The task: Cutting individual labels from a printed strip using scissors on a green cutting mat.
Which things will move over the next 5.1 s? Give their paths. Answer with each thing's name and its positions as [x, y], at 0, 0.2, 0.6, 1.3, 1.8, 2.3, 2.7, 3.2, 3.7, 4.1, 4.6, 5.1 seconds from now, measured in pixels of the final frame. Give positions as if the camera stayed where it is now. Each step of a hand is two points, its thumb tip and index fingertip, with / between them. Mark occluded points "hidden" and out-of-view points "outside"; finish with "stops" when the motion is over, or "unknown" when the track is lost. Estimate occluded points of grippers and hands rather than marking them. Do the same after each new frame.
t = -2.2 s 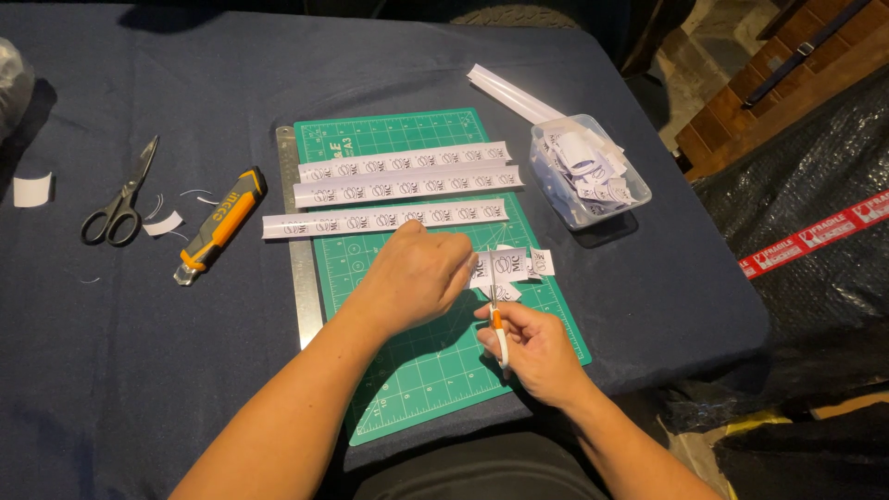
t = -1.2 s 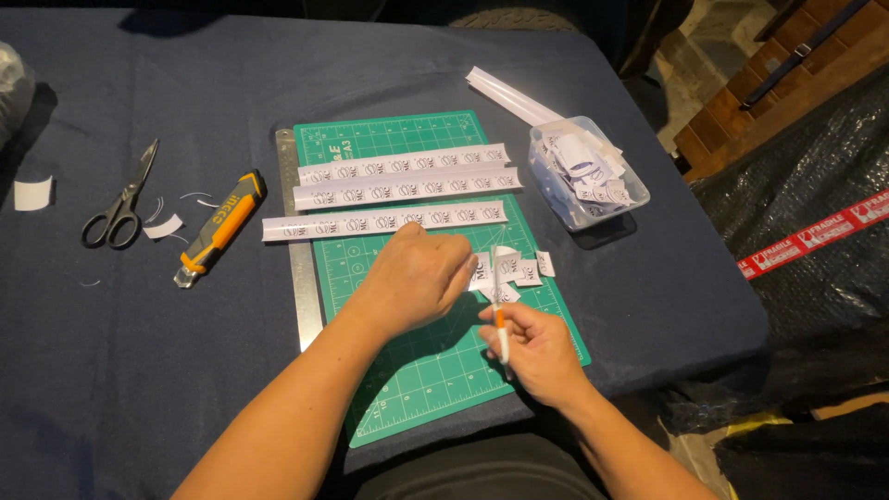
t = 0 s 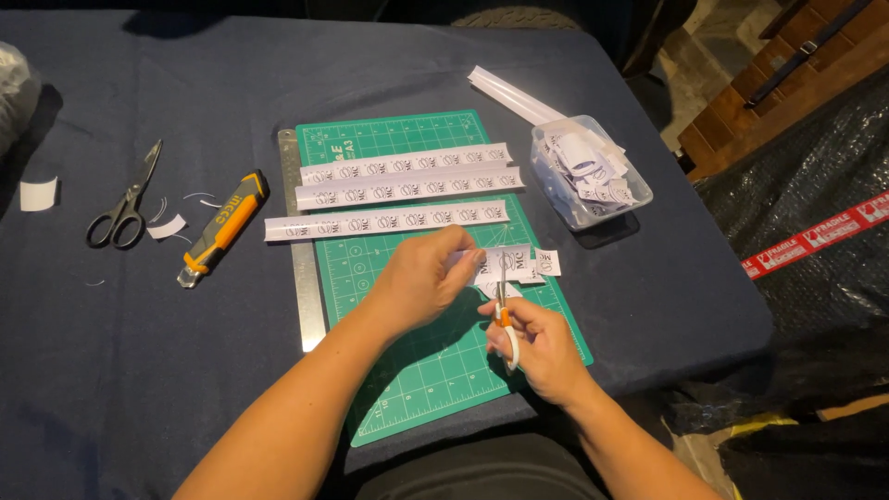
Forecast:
orange and white scissors: [503, 314] [502, 314] [501, 314] [500, 313] [498, 313] [500, 314] [529, 277] [545, 259] [497, 307] stops
right hand: [487, 329]/[483, 311] [485, 332]/[481, 312] [485, 331]/[482, 314] [485, 331]/[485, 316] [483, 331]/[484, 317] [483, 331]/[485, 317] [500, 292]/[505, 273] [517, 270]/[520, 254] [479, 324]/[476, 302] [479, 324]/[476, 304] [476, 325]/[477, 306] [476, 327]/[479, 312]

